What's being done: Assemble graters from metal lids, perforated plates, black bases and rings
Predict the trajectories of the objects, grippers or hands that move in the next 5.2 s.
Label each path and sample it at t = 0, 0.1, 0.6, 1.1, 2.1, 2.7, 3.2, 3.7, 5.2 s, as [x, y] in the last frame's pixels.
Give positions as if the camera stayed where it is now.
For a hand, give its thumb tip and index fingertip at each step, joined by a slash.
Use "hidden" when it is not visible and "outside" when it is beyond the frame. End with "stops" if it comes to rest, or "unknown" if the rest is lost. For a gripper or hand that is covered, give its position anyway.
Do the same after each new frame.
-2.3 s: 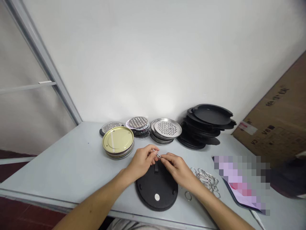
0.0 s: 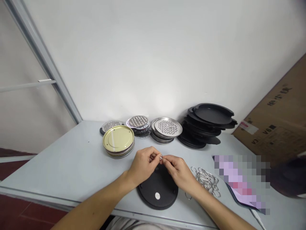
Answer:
left hand: [160, 155]/[161, 158] [160, 155]/[161, 159] [160, 154]/[162, 158] [158, 154]/[160, 157] [158, 150]/[157, 151] [160, 154]/[160, 156] [159, 153]/[159, 155] [154, 156]/[157, 158] [153, 156]/[156, 157]
right hand: [163, 159]/[162, 168] [164, 159]/[163, 168] [163, 160]/[163, 168] [163, 158]/[164, 168] [162, 157]/[161, 165] [163, 157]/[164, 152] [163, 156]/[159, 155] [162, 157]/[158, 157] [163, 160]/[159, 162]

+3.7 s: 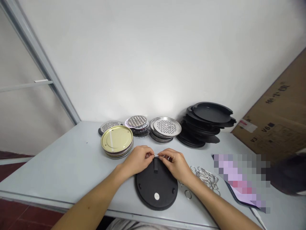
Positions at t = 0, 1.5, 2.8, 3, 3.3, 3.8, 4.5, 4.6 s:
round grater with black base: [156, 185] [156, 185] [153, 190] stops
left hand: [153, 156]/[156, 158] [152, 156]/[155, 157] [151, 161]/[156, 162] [150, 161]/[156, 162] [149, 161]/[155, 161] [148, 161]/[153, 162] stops
right hand: [161, 156]/[157, 156] [162, 160]/[158, 162] [162, 163]/[158, 164] [161, 162]/[157, 165] [160, 162]/[157, 163] [159, 163]/[156, 167] stops

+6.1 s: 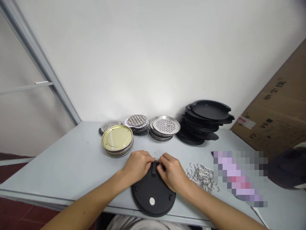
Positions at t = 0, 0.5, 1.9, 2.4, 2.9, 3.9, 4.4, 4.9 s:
round grater with black base: [153, 188] [154, 187] [155, 192] [165, 192] [170, 182] [154, 182] stops
small metal ring with hook: [156, 160] [157, 157] [160, 155] [164, 160] [154, 150] hidden hidden [154, 152]
left hand: [151, 161]/[156, 163] [152, 156]/[158, 155] [161, 155]/[160, 161] [165, 150]/[167, 161] [152, 137]/[154, 147] [155, 142]/[158, 147] [157, 147]/[155, 152] [156, 147]/[156, 146]
right hand: [161, 163]/[160, 169] [163, 159]/[158, 156] [161, 152]/[164, 156] [161, 150]/[161, 158] [157, 158]/[156, 167] [164, 173]/[158, 169] [159, 162]/[154, 158] [157, 152]/[153, 152]

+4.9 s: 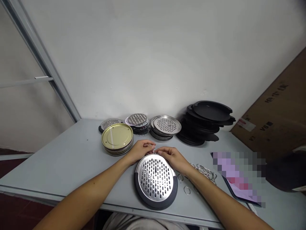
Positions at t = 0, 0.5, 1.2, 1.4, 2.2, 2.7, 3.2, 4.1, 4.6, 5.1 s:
round grater with black base: [155, 181] [156, 182] [156, 183] [156, 183] [164, 173] [164, 167] [165, 164] [129, 116] [102, 115] [109, 121]
small metal ring with hook: [154, 151] [156, 149] [156, 149] [156, 149] [166, 139] [170, 136] [172, 135] hidden hidden hidden
left hand: [157, 146]/[157, 146] [158, 146]/[154, 146] [157, 146]/[156, 147] [157, 146]/[156, 147] [158, 156]/[162, 146] [158, 167]/[163, 146] [156, 166]/[162, 145] [118, 117]/[120, 116] [94, 116]/[96, 117] [101, 120]/[102, 123]
right hand: [158, 151]/[154, 151] [156, 151]/[152, 147] [157, 151]/[153, 146] [158, 151]/[153, 146] [169, 152]/[166, 134] [172, 147]/[171, 132] [174, 144]/[174, 131] [175, 141]/[167, 137] [170, 144]/[163, 140] [170, 146]/[162, 142]

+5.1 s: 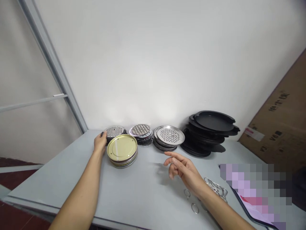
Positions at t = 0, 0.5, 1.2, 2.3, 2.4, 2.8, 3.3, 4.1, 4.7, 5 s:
gold metal lid: [122, 147] [122, 147] [122, 147] [122, 147] [122, 147] [123, 147] [136, 145] [157, 187] stops
left hand: [107, 131]/[107, 134] [110, 132]/[110, 136] [109, 133]/[105, 134] [117, 138]/[118, 137] [117, 138]/[118, 137] [117, 137]/[117, 138] [125, 134]/[127, 133] [158, 163]/[160, 165] [155, 165]/[160, 166] [159, 167]/[159, 164]
right hand: [172, 158]/[165, 154] [171, 159]/[163, 155] [170, 159]/[163, 156] [159, 167]/[158, 169] [159, 169]/[158, 171] [158, 167]/[156, 167] [164, 155]/[163, 159] [167, 168]/[165, 170] [168, 169]/[164, 170] [170, 172]/[165, 166]

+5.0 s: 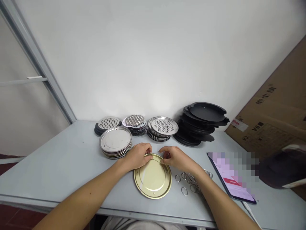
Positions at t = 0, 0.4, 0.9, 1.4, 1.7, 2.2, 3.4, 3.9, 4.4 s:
perforated metal plate: [134, 120] [134, 120] [134, 120] [134, 120] [134, 120] [134, 120] [140, 126] [150, 140] [152, 152]
left hand: [153, 156]/[152, 154] [152, 154]/[153, 155] [146, 154]/[151, 157] [145, 154]/[150, 158] [145, 154]/[151, 158] [144, 138]/[143, 128] [143, 134]/[147, 133] [149, 152]/[153, 155] [149, 165]/[153, 167]
right hand: [163, 160]/[159, 155] [164, 162]/[159, 158] [164, 159]/[158, 160] [164, 160]/[158, 161] [164, 160]/[157, 160] [164, 160]/[157, 159] [164, 160]/[157, 159] [164, 147]/[159, 148] [162, 146]/[159, 143]

